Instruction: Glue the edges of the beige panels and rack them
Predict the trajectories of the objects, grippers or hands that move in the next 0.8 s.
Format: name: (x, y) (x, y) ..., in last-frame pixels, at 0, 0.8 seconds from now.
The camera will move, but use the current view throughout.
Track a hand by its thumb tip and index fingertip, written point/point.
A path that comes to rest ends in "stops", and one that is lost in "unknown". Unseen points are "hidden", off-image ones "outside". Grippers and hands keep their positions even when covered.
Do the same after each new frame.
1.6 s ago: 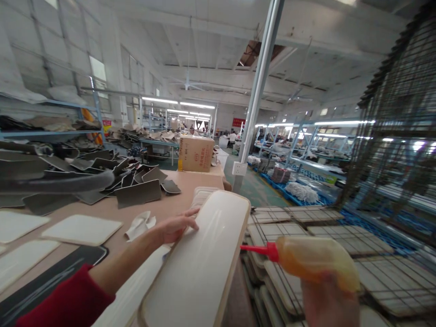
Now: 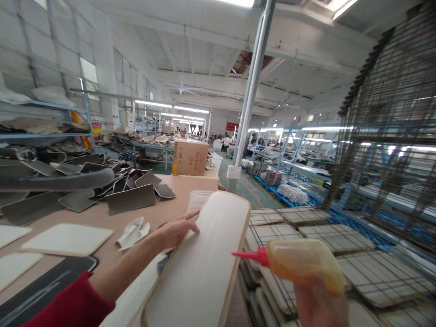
beige rounded panel: (202, 263) (213, 259)
left hand: (198, 234)/(204, 210) (209, 234)/(221, 211)

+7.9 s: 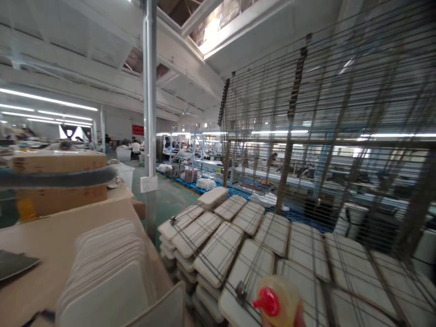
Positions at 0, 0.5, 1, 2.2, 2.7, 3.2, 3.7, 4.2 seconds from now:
glue squeeze bottle with red nozzle: hidden (273, 252) hidden (227, 261) (233, 257) (235, 257) (236, 258) (236, 267)

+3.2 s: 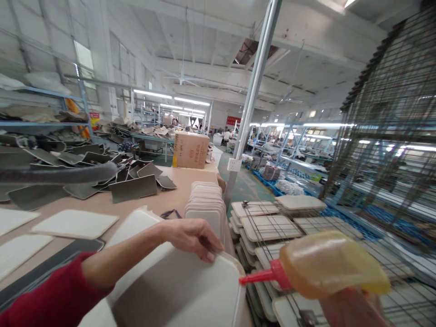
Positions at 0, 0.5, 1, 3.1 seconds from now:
glue squeeze bottle with red nozzle: (313, 257) (314, 262) (310, 268) (311, 270)
beige rounded panel: (178, 286) (171, 289) (165, 290) (173, 271)
left hand: (220, 269)/(224, 271) (216, 256)/(217, 260) (211, 248)/(214, 256) (194, 226)/(199, 225)

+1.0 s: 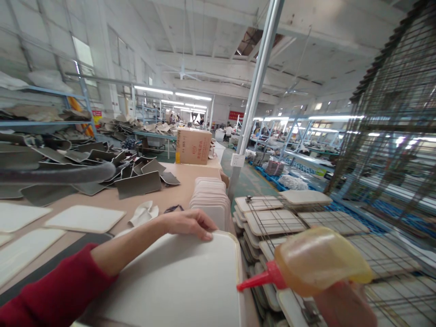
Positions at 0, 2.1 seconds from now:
beige rounded panel: (174, 282) (180, 263)
left hand: (217, 242)/(220, 249) (200, 220)/(204, 220)
right hand: (318, 273)/(324, 276) (323, 268)/(325, 252)

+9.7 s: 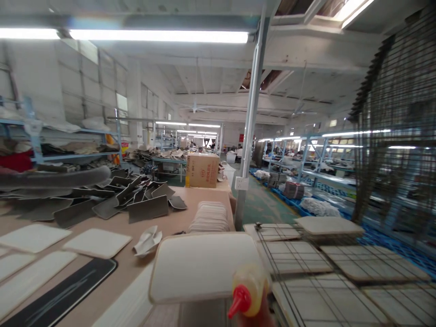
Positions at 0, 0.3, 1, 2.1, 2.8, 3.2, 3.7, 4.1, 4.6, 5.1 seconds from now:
glue squeeze bottle with red nozzle: hidden hidden (275, 279) (289, 277) (297, 292) (301, 296) (300, 300) (295, 298) (289, 300) (289, 305)
beige rounded panel: (203, 266) (203, 266) (178, 268) (169, 282) (165, 280) (165, 278) (171, 282) (177, 283) (180, 290) (183, 292)

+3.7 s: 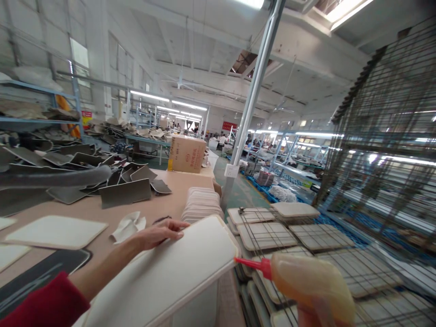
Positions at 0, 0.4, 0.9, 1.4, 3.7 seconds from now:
glue squeeze bottle with red nozzle: (308, 282) (305, 281) (298, 283) (295, 286) (287, 257)
beige rounded panel: (167, 274) (173, 274) (178, 281) (181, 282) (201, 253)
left hand: (184, 238)/(196, 230) (188, 240)/(198, 232) (192, 241)/(201, 234) (199, 236)/(207, 230) (207, 211)/(205, 204)
right hand: (310, 286)/(324, 269) (309, 284)/(321, 271) (299, 288)/(308, 270) (300, 295)/(306, 272) (298, 262)/(297, 255)

